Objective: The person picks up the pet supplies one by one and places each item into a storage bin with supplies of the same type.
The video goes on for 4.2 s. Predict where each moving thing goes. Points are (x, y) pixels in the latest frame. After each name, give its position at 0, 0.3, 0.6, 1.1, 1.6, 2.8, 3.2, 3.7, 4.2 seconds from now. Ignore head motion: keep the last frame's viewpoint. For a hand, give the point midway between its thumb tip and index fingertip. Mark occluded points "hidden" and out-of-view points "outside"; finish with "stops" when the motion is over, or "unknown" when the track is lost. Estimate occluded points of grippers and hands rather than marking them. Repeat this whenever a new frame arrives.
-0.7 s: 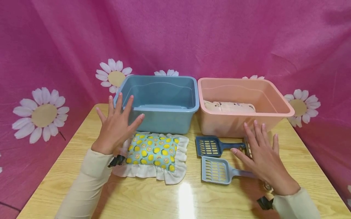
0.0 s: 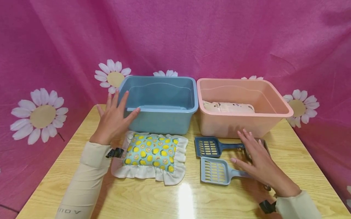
left hand: (137, 101) (136, 100) (134, 98) (133, 98) (133, 100) (132, 102) stops
right hand: (234, 143) (233, 146) (232, 151) (231, 157) (231, 165) (231, 171) (231, 170) (234, 169) (232, 166)

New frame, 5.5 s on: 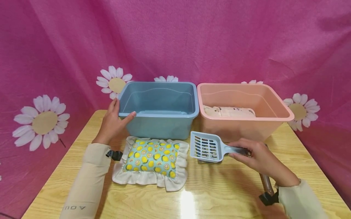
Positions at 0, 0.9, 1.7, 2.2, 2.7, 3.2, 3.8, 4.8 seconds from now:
light blue litter scoop: (214, 148) (211, 127) (192, 106) (183, 99) (173, 95) (166, 93) (160, 96) (160, 106)
right hand: (229, 150) (226, 131) (207, 112) (199, 104) (189, 99) (182, 96) (175, 99) (173, 105)

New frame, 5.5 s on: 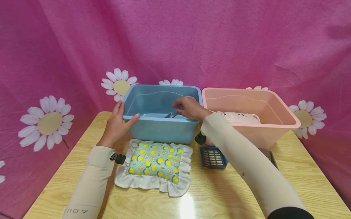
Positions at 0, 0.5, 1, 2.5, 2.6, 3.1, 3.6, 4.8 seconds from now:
light blue litter scoop: (171, 115) (162, 114) hidden hidden hidden hidden hidden hidden

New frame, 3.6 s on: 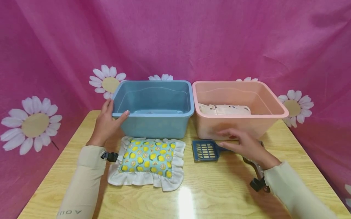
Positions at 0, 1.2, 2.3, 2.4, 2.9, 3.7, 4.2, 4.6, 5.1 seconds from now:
brown litter scoop: (253, 162) (253, 162) (257, 160) (257, 160) (257, 159) (260, 158) (263, 158) (266, 159) (267, 159)
right hand: (219, 138) (245, 158) (259, 167) (259, 167) (260, 168) (268, 168) (274, 170) (278, 167) (279, 164)

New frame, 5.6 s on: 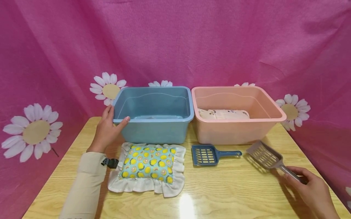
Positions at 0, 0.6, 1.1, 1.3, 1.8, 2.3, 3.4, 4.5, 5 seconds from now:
brown litter scoop: (271, 160) (266, 157) (263, 156) (261, 156) (259, 154) (258, 153) (246, 136) (232, 122) (228, 120)
right hand: (283, 168) (280, 166) (277, 164) (276, 164) (274, 163) (274, 161) (262, 143) (247, 129) (244, 125)

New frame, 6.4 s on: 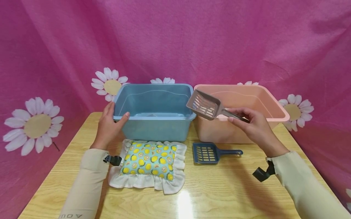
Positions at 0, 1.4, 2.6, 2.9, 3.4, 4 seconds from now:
brown litter scoop: (213, 108) (193, 97) (182, 93) (179, 93) (172, 93) (165, 95)
right hand: (228, 115) (209, 104) (197, 99) (194, 99) (188, 99) (181, 100)

